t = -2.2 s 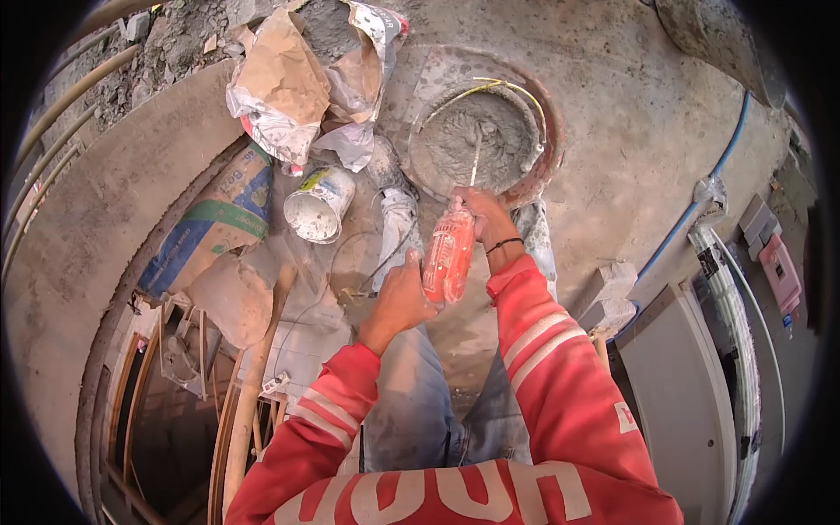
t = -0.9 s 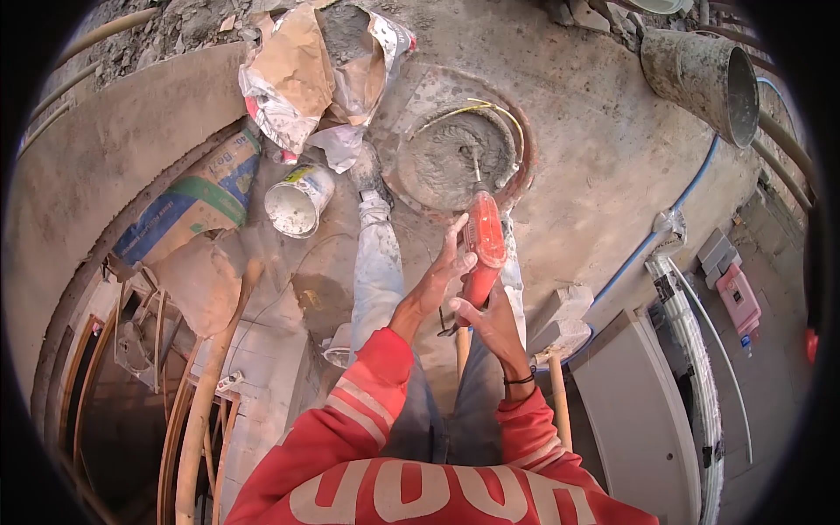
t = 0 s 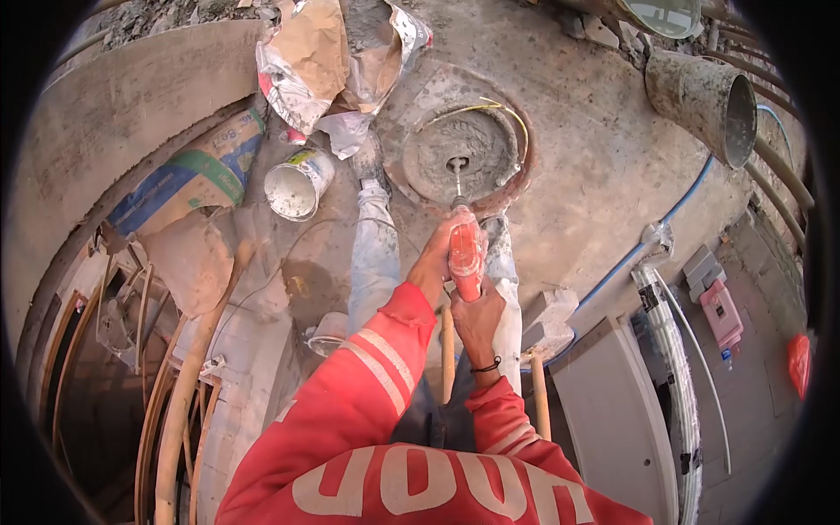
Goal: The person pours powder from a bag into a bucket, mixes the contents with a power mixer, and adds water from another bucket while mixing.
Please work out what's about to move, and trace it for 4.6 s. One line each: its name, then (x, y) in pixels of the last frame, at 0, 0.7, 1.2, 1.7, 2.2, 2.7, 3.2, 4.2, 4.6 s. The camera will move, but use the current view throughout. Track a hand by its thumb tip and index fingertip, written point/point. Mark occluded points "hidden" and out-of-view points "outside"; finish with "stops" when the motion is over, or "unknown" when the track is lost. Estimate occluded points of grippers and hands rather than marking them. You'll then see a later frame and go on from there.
red power mixer: (465, 249) (458, 236) (503, 227) (489, 258) (459, 282) (453, 288) (432, 277) (522, 240) (466, 260)
left hand: (470, 214)/(470, 222) (463, 198)/(463, 203) (513, 189)/(507, 195) (498, 224)/(496, 230) (467, 256)/(471, 255) (464, 266)/(465, 263) (436, 250)/(442, 250) (528, 204)/(525, 214) (475, 224)/(471, 231)
right hand: (457, 287)/(469, 284) (457, 273)/(468, 267) (492, 262)/(499, 253) (480, 292)/(485, 284) (449, 306)/(456, 303) (439, 313)/(446, 307) (427, 306)/(435, 303) (516, 278)/(522, 272) (462, 296)/(470, 291)

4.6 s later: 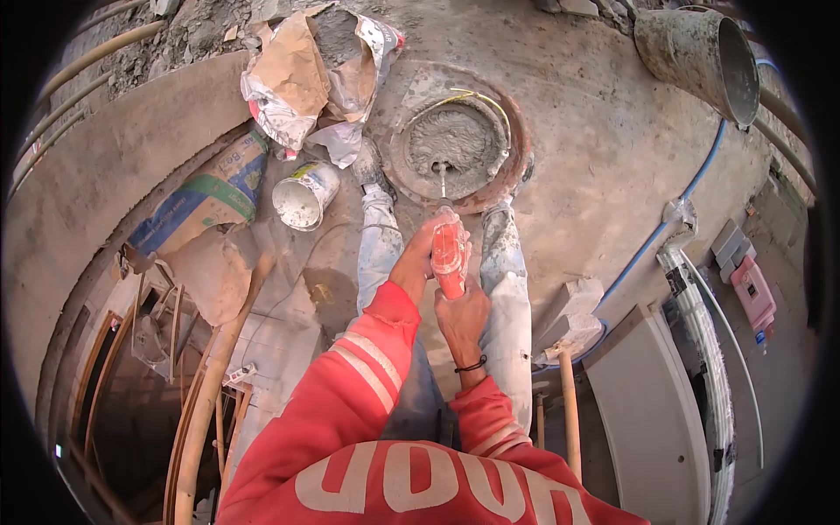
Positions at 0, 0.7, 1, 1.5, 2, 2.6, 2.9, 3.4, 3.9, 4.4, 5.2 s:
red power mixer: (449, 252) (446, 226) (455, 227) (464, 236) (451, 222) (487, 243) (455, 258) (436, 256) (432, 249) (456, 220) (456, 235)
left hand: (456, 216)/(454, 223) (447, 186)/(446, 196) (459, 186)/(457, 195) (467, 197)/(468, 205) (452, 180)/(454, 190) (487, 204)/(486, 209) (454, 222)/(460, 232) (434, 222)/(443, 229) (427, 211)/(436, 218) (450, 180)/(450, 188) (452, 195)/(452, 202)
right hand: (445, 289)/(456, 283) (440, 262)/(451, 255) (450, 265)/(460, 258) (454, 271)/(461, 266) (449, 256)/(457, 254) (463, 277)/(468, 282) (446, 293)/(455, 287) (435, 288)/(442, 280) (431, 285)/(442, 275) (444, 260)/(454, 259) (440, 272)/(451, 273)

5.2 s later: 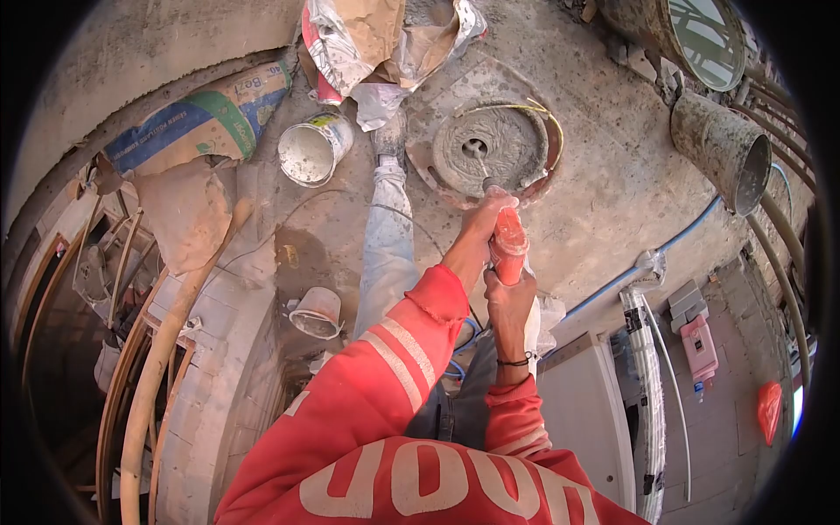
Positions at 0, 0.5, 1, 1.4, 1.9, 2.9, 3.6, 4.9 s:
red power mixer: (508, 239) (503, 233) (508, 228) (468, 221) (443, 233) (443, 249) (464, 258) (505, 250)
left hand: (511, 199)/(505, 205) (506, 193)/(503, 204) (504, 184)/(504, 196) (467, 182)/(477, 190) (439, 196)/(453, 197) (438, 214)/(455, 215) (469, 229)/(478, 227) (514, 218)/(516, 227)
right hand: (490, 272)/(495, 274) (489, 268)/(495, 268) (495, 260)/(502, 257) (466, 259)/(479, 251) (443, 269)/(458, 263) (439, 284)/(453, 281) (455, 291)/(466, 285) (492, 279)/(499, 271)

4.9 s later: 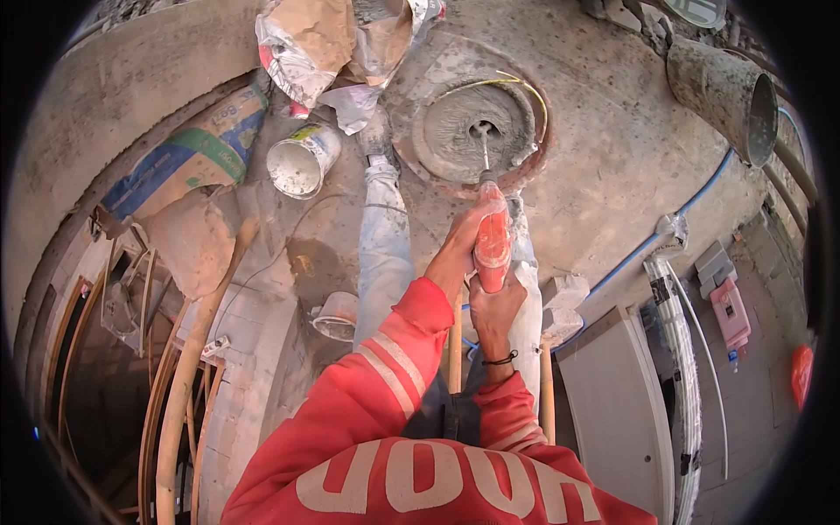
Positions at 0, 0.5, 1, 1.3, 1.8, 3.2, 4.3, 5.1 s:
red power mixer: (491, 239) (479, 230) (469, 231) (470, 236) (485, 245) (489, 251) (481, 252) (452, 247)
small white water bucket: (302, 161) (302, 161) (301, 158) (302, 168) (344, 181) (400, 152) (396, 153) (313, 149)
left hand: (497, 203)/(503, 211) (412, 194)/(416, 199) (310, 180)/(315, 178) (302, 196)/(288, 196) (327, 214)/(312, 205) (397, 180)/(379, 171) (407, 181)/(388, 170) (310, 178)/(295, 179)
right hand: (479, 272)/(487, 262) (465, 274)/(472, 271) (448, 275)/(456, 270) (451, 279)/(459, 277) (467, 286)/(470, 290) (476, 293)/(481, 283) (469, 292)/(475, 282) (441, 290)/(448, 273)

